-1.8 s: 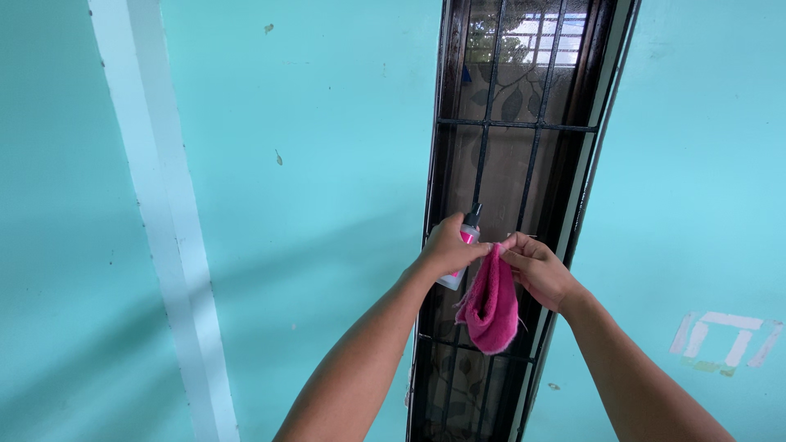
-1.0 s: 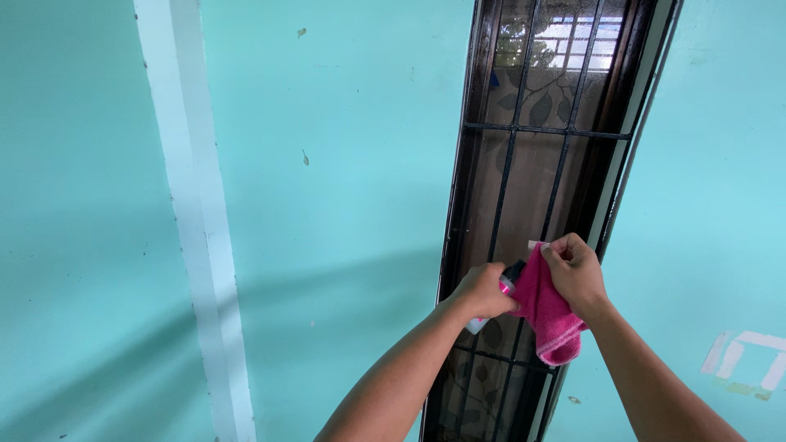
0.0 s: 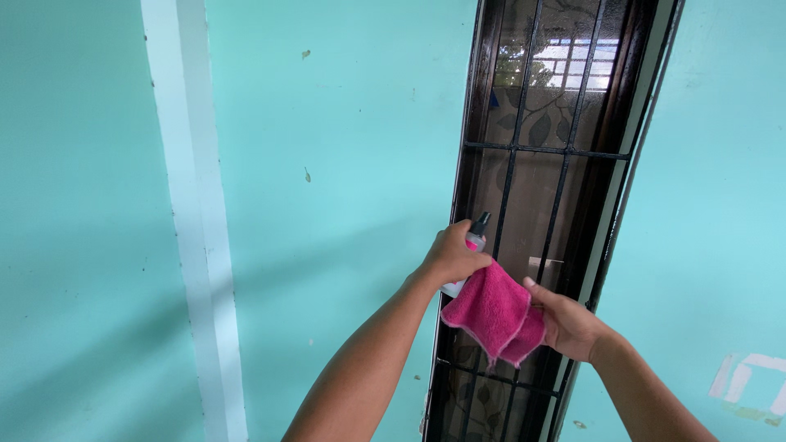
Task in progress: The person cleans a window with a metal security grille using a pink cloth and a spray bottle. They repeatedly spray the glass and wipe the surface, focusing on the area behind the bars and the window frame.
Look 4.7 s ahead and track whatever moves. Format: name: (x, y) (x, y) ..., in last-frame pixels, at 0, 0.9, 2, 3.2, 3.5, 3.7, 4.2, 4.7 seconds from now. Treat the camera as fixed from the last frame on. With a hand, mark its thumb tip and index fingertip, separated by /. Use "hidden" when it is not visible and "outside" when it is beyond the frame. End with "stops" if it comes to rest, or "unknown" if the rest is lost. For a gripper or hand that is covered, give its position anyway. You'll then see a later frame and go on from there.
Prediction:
pink cloth: (494, 312) (526, 308) (551, 287) (599, 167) (622, 133) (636, 111) (645, 48) (571, 38)
spray bottle with pink label: (467, 254) (477, 265) (493, 243) (487, 155) (494, 126) (501, 108) (509, 74) (526, 34)
left hand: (487, 259)/(478, 245) (505, 284)/(493, 256) (523, 249)/(521, 233) (504, 152)/(500, 96) (511, 126)/(505, 70) (517, 102)/(507, 48) (523, 65)/(508, 13) (543, 34)/outside
right hand: (526, 282)/(516, 303) (530, 268)/(516, 255) (548, 269)/(521, 260) (637, 160)/(601, 141) (655, 116)/(623, 100) (671, 97)/(644, 79) (680, 39)/(659, 20) (562, 49)/(601, 3)

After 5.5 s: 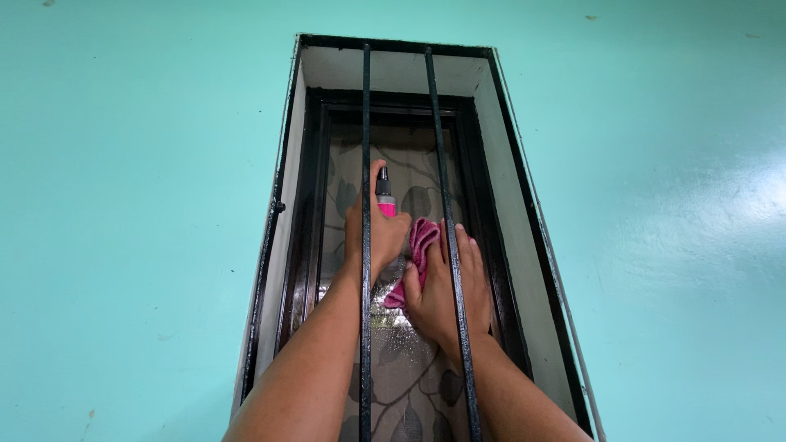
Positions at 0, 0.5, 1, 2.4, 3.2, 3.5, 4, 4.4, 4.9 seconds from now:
pink cloth: (420, 255) (424, 248) (429, 164) (447, 128) (459, 143) (450, 139) (437, 115) (439, 110) (444, 119)
spray bottle with pink label: (387, 212) (386, 209) (368, 211) (376, 177) (386, 173) (377, 187) (372, 184) stops
left hand: (401, 218)/(379, 163) (399, 209)/(371, 156) (390, 209)/(355, 168) (391, 184)/(362, 135) (399, 171)/(371, 130) (391, 184)/(361, 140) (387, 184)/(358, 142) (390, 181)/(357, 136) (389, 179)/(354, 137)
right hand: (412, 267)/(441, 230) (415, 258)/(445, 224) (410, 171)/(442, 141) (441, 130)/(470, 108) (451, 150)/(485, 115) (465, 139)/(465, 136) (437, 130)/(445, 116) (435, 144)/(449, 106) (449, 153)/(448, 148)

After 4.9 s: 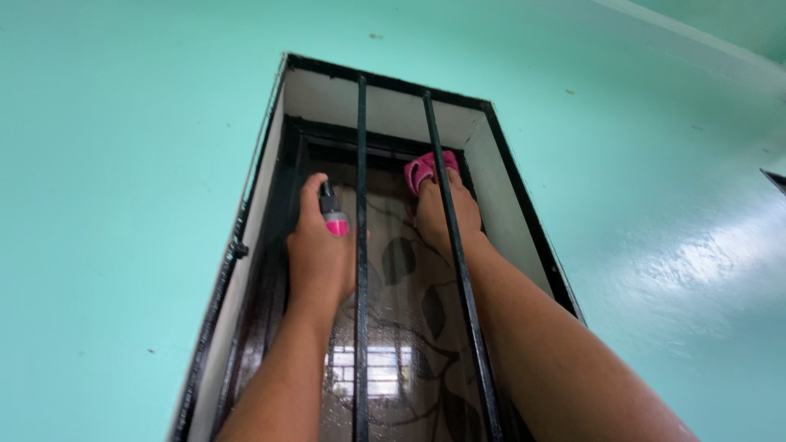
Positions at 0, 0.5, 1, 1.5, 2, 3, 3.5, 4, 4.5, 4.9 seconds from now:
pink cloth: (427, 171) (409, 166) (405, 215) (401, 194) (461, 162) (423, 178) (414, 124) (423, 167) (423, 132) (429, 137)
spray bottle with pink label: (336, 228) (335, 230) (334, 231) (339, 223) (333, 224) (341, 231) (335, 233) (338, 233) (342, 246) (342, 247)
left hand: (361, 230)/(324, 178) (361, 230)/(322, 182) (361, 235)/(323, 177) (358, 223)/(326, 169) (352, 224)/(320, 171) (356, 231)/(330, 179) (355, 232)/(324, 180) (352, 235)/(327, 183) (365, 258)/(340, 197) (364, 259)/(346, 198)
right hand: (431, 207)/(430, 201) (409, 197)/(407, 179) (411, 231)/(413, 214) (407, 213)/(409, 196) (459, 162)/(444, 166) (423, 236)/(434, 172) (412, 181)/(424, 120) (419, 230)/(436, 160) (413, 189)/(431, 145) (416, 193)/(435, 162)

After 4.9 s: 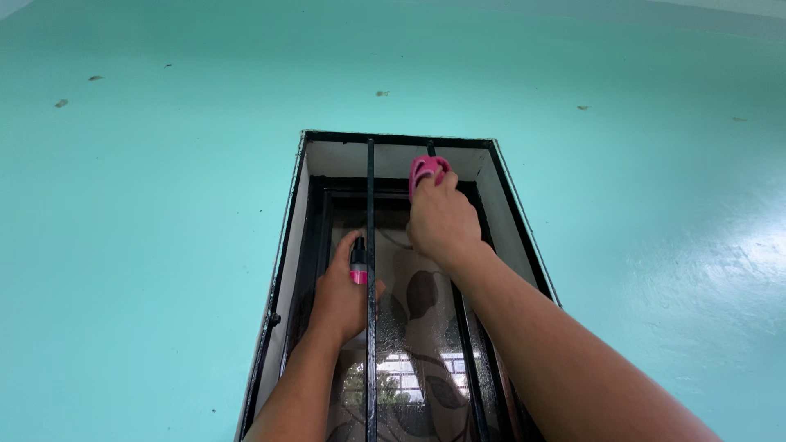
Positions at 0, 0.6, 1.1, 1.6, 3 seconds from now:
pink cloth: (427, 172) (457, 141) (437, 153) (428, 175) (470, 198)
spray bottle with pink label: (359, 277) (362, 281) (361, 280) (327, 243) (412, 195)
left hand: (379, 287)/(359, 233) (377, 284)/(357, 234) (369, 282)/(358, 233) (339, 246)/(305, 191) (424, 202)/(408, 142)
right hand: (421, 223)/(436, 192) (444, 149)/(435, 154) (432, 162)/(428, 162) (447, 206)/(442, 172) (470, 246)/(468, 192)

